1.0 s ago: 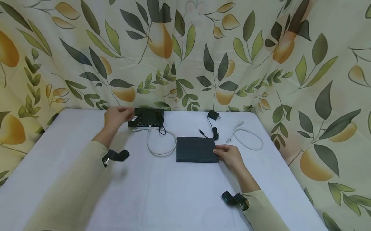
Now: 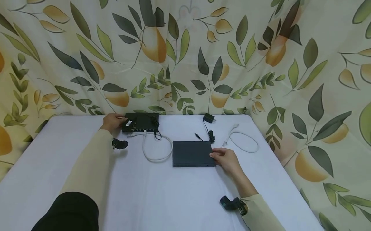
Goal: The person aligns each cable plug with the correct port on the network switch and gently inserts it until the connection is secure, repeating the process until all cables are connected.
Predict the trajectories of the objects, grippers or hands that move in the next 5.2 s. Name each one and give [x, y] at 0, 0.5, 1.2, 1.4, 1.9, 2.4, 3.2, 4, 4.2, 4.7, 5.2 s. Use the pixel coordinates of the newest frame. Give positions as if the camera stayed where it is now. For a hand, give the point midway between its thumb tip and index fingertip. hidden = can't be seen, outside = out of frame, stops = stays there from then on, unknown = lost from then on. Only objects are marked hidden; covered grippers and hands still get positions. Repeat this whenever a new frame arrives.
dark gray network switch: [193, 154] [193, 154] [193, 153] [193, 154] [192, 154] [184, 150] [175, 142] stops
black switch with attached cables: [140, 122] [135, 122] [122, 124] [118, 125] [114, 127] stops
left hand: [132, 118] [126, 118] [113, 120] [109, 121] [103, 122] [103, 122] [103, 122] [105, 105] [131, 106] [162, 134] [163, 138]
right hand: [218, 153] [218, 152] [218, 152] [218, 152] [216, 153] [208, 149] [198, 140] [196, 139] stops

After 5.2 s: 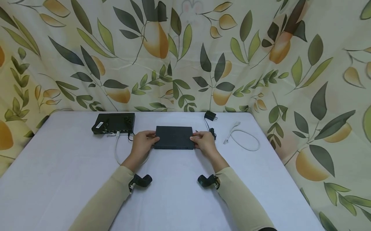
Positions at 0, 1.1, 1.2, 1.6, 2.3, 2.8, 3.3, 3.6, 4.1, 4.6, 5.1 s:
dark gray network switch: [174, 137] [170, 130] stops
black power adapter with cord: [210, 122] [210, 122] [210, 122] [210, 122] [210, 119] [210, 120] [209, 125] [208, 128] [208, 130] stops
left hand: [164, 135] [162, 128] stops
right hand: [198, 136] [194, 130] [194, 129] [201, 127] [205, 134] [206, 135] [203, 140] [200, 143] [196, 146] [194, 146] [191, 145]

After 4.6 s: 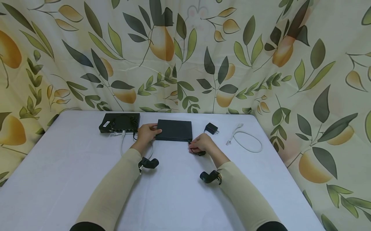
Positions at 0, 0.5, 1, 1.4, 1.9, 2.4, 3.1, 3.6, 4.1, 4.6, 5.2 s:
black power adapter with cord: [210, 131] [209, 132] [209, 132] [209, 132] [209, 132] [209, 132] [201, 141] [201, 141] [203, 138] [202, 138] [197, 135]
right hand: [197, 146] [194, 146] [193, 145] [196, 141] [196, 141] [196, 140] [203, 133] [224, 126] [221, 131] [220, 130] [212, 126]

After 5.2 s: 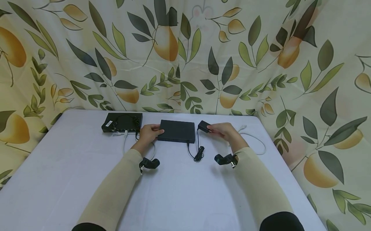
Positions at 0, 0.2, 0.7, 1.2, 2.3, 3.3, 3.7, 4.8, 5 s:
dark gray network switch: [177, 132] [177, 132] [177, 131] [177, 131] [177, 131] [180, 135] [183, 140] stops
black power adapter with cord: [201, 137] [197, 136] [190, 139] [189, 139] stops
left hand: [169, 128] [169, 128] [169, 128] [169, 128] [169, 128] [172, 128] [176, 127] [175, 133] [175, 132]
right hand: [216, 127] [210, 126] [199, 127] [196, 128] [201, 123] [204, 132] [208, 141] [203, 136] [203, 139]

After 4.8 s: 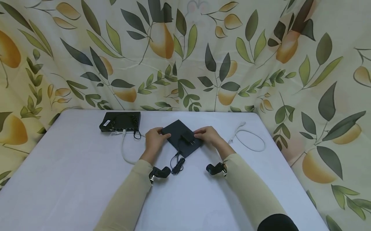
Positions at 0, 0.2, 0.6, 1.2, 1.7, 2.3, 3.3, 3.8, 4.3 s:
white ethernet cable: [249, 138] [249, 138] [249, 138] [249, 138] [249, 138] [249, 138] [247, 137] [246, 138] [241, 144]
right hand: [201, 134] [202, 137] [201, 142] [199, 145] [197, 140] [212, 133] [238, 138] [235, 139] [230, 139]

